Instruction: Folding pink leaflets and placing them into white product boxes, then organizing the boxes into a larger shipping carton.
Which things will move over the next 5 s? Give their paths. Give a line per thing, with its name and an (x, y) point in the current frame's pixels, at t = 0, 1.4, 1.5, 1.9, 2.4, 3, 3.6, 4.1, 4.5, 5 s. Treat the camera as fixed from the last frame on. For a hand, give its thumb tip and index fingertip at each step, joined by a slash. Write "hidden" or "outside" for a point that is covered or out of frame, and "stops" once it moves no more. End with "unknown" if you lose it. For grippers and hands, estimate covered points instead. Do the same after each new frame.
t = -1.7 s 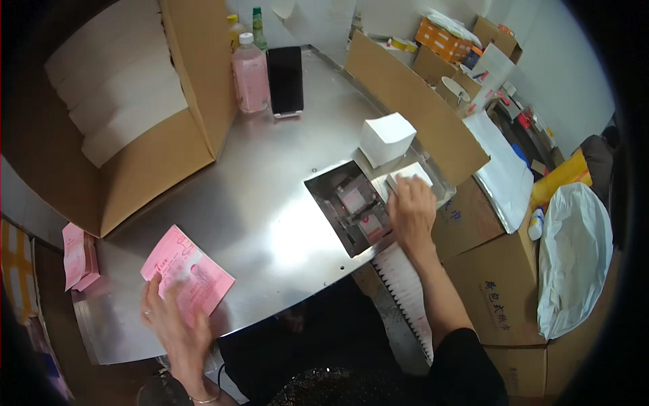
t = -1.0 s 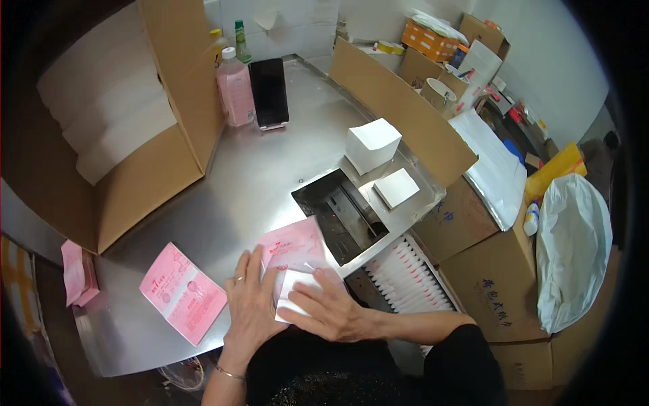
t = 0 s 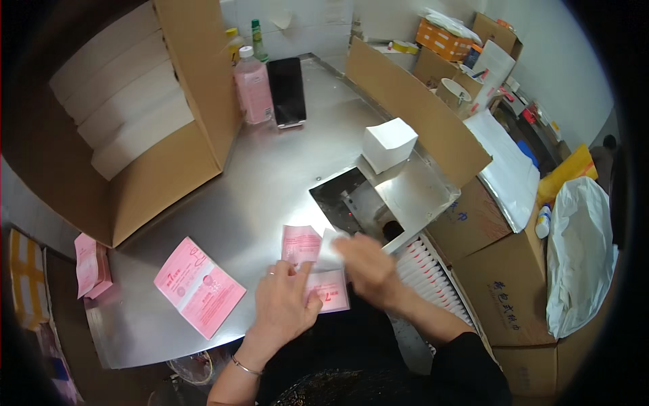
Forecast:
pink printed tissue pouch: (200, 287) (200, 287) (200, 282) (195, 283) (287, 261) (309, 265) (300, 259) (304, 255) (317, 257) (315, 227)
stack of white tissues: (389, 144) (382, 141) (386, 142) (404, 171) stops
left hand: (315, 294)/(306, 266) (204, 316)/(193, 299) (198, 312)/(184, 298) (187, 306)/(188, 296) (279, 291)/(286, 264) (294, 291)/(308, 260) (314, 280)/(296, 244) (323, 277)/(297, 257) (316, 276)/(306, 261) (311, 288)/(311, 250)
right hand: (350, 265)/(338, 247) (377, 159)/(381, 140) (377, 154)/(384, 132) (395, 179)/(406, 158) (406, 175)/(405, 170) (415, 174)/(412, 163) (324, 261)/(315, 253) (407, 173)/(408, 174) (414, 180)/(411, 168) (317, 238)/(315, 227)

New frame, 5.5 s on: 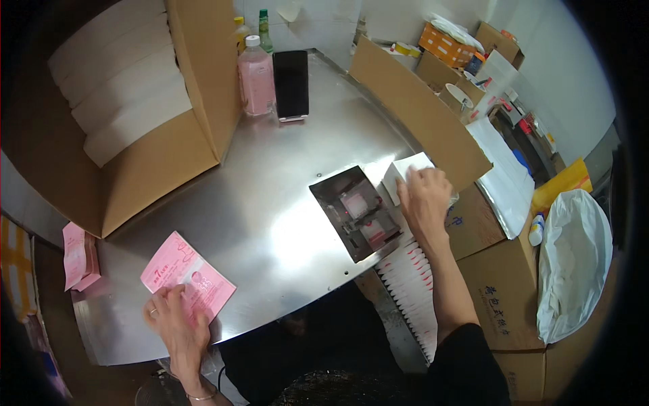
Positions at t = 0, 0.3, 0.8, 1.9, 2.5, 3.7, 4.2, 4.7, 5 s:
pink printed tissue pouch: (189, 277) (207, 269) (306, 261) (314, 255) (350, 211) hidden hidden hidden hidden
pink printed tissue pouch: hidden hidden (192, 286) (192, 286) (192, 286) (301, 241) (297, 246) (318, 251) (350, 212)
left hand: (193, 310)/(183, 293) (214, 303)/(214, 284) (303, 288)/(300, 259) (313, 280)/(306, 259) (279, 309)/(285, 282) (311, 275)/(291, 236) (310, 272)/(287, 252) (316, 282)/(315, 238) (289, 311)/(295, 282)
right hand: (401, 186)/(403, 175) (405, 175)/(407, 178) (359, 237)/(351, 218) (402, 194)/(400, 179) (346, 218)/(347, 217) (304, 263)/(297, 248) (402, 188)/(405, 182) (313, 263)/(306, 250) (353, 220)/(353, 216)

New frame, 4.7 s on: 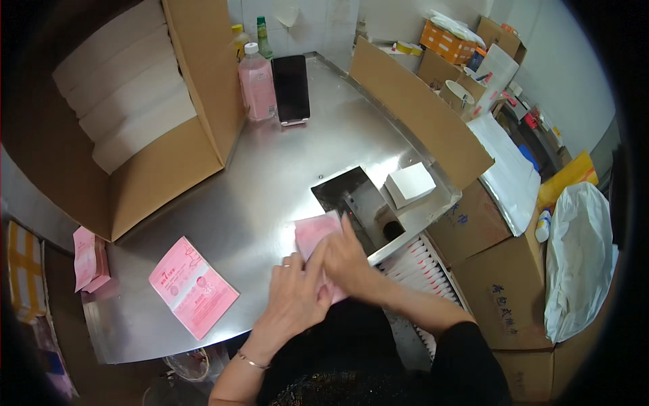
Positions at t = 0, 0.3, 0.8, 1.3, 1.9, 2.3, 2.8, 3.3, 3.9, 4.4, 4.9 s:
pink printed tissue pouch: (320, 252) (353, 213) hidden hidden hidden hidden hidden hidden hidden hidden hidden
pink printed tissue pouch: (194, 287) (194, 287) (199, 281) (304, 253) (298, 256) (318, 255) (311, 251) (351, 220) hidden hidden hidden
pink printed tissue pouch: hidden hidden hidden (195, 288) (195, 288) (195, 288) (195, 288) (195, 288) (272, 260) (306, 248) (296, 254)
left hand: (318, 282)/(315, 239) (292, 311)/(296, 282) (210, 307)/(207, 292) (319, 287)/(299, 249) (309, 268)/(291, 247) (320, 272)/(305, 259) (304, 282)/(300, 244) (256, 309)/(257, 291) (274, 288)/(280, 271) (321, 282)/(301, 243) (313, 274)/(289, 247)
right hand: (315, 264)/(309, 251) (356, 221)/(356, 216) (404, 188)/(406, 184) (314, 268)/(309, 253) (402, 188)/(406, 189) (406, 186)/(405, 182) (313, 287)/(303, 273) (366, 217)/(366, 215) (408, 189)/(408, 190) (309, 263)/(305, 247) (403, 196)/(408, 190)

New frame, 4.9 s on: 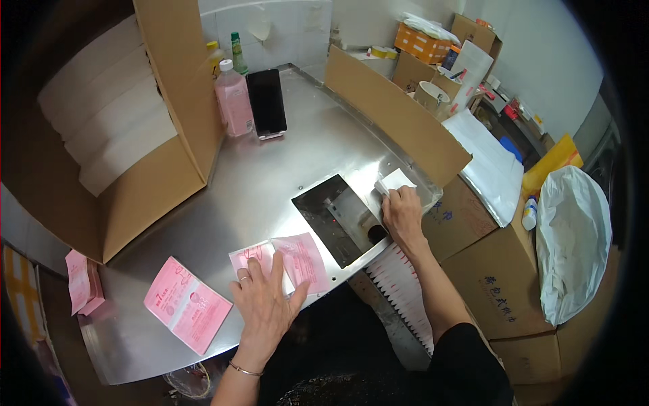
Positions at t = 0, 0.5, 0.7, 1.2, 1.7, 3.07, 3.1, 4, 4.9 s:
pink printed tissue pouch: (280, 266) (287, 261) (287, 260) (287, 260) (287, 260) (294, 268) (287, 262) (273, 255) (328, 232)
folded white tissues: hidden hidden hidden hidden hidden (345, 239) (345, 239) hidden (386, 199)
left hand: (300, 284)/(274, 259) (309, 286)/(275, 263) (306, 283)/(276, 264) (302, 282)/(276, 263) (301, 281)/(276, 262) (289, 298)/(273, 258) (292, 294)/(272, 253) (281, 279)/(272, 254) (346, 272)/(341, 252)
right hand: (384, 198)/(389, 193) (388, 192)/(389, 198) (386, 196)/(388, 196) (381, 202)/(388, 199) (385, 197)/(389, 200) (291, 296)/(282, 285) (282, 279)/(277, 268) (339, 239)/(340, 235) (369, 218)/(381, 200)

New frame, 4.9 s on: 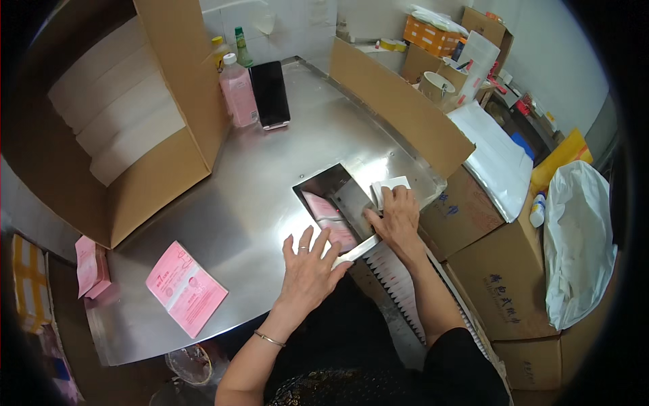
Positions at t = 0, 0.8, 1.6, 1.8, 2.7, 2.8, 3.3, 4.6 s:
folded white tissues: (390, 191) (305, 299) (305, 307) (307, 308) (402, 188) stops
left hand: (346, 262)/(342, 241) (303, 283)/(305, 283) (293, 288)/(294, 293) (299, 287)/(299, 299) (241, 310)/(247, 305) (204, 296)/(210, 292) (136, 180)/(113, 174) (123, 174)/(97, 171)
right hand: (373, 209)/(386, 191) (313, 292)/(310, 284) (310, 278)/(303, 285) (310, 281)/(305, 286) (388, 193)/(397, 176) (351, 186)/(355, 169) (173, 139)/(191, 114) (170, 139)/(182, 114)

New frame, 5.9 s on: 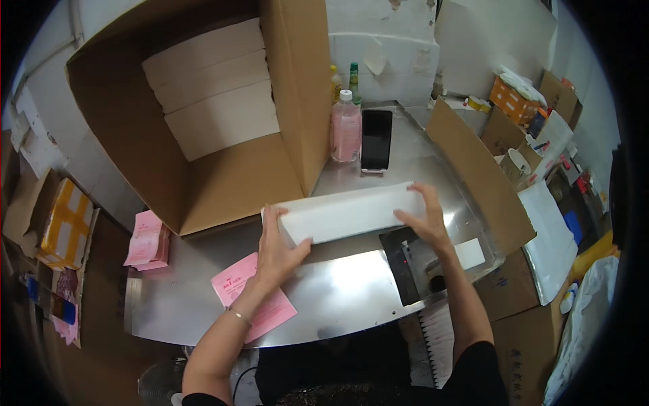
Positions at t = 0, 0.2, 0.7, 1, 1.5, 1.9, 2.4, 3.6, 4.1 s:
long row of white tissues: (345, 214) (343, 214) (332, 217) (334, 216) (327, 222) (319, 213) (309, 228) (438, 165) (438, 165)
left hand: (306, 238)/(285, 209) (305, 255)/(293, 225) (292, 236)/(255, 212) (303, 229)/(271, 202) (295, 228)/(268, 212) (323, 226)/(275, 200) (308, 243)/(286, 199) (412, 186)/(400, 173) (255, 298)/(244, 277)
right hand: (394, 214)/(404, 189) (395, 228)/(407, 207) (449, 227)/(452, 208) (372, 238)/(381, 213) (424, 216)/(423, 199) (332, 238)/(339, 215) (421, 244)/(438, 221) (479, 268)/(476, 265) (467, 225)/(469, 215)

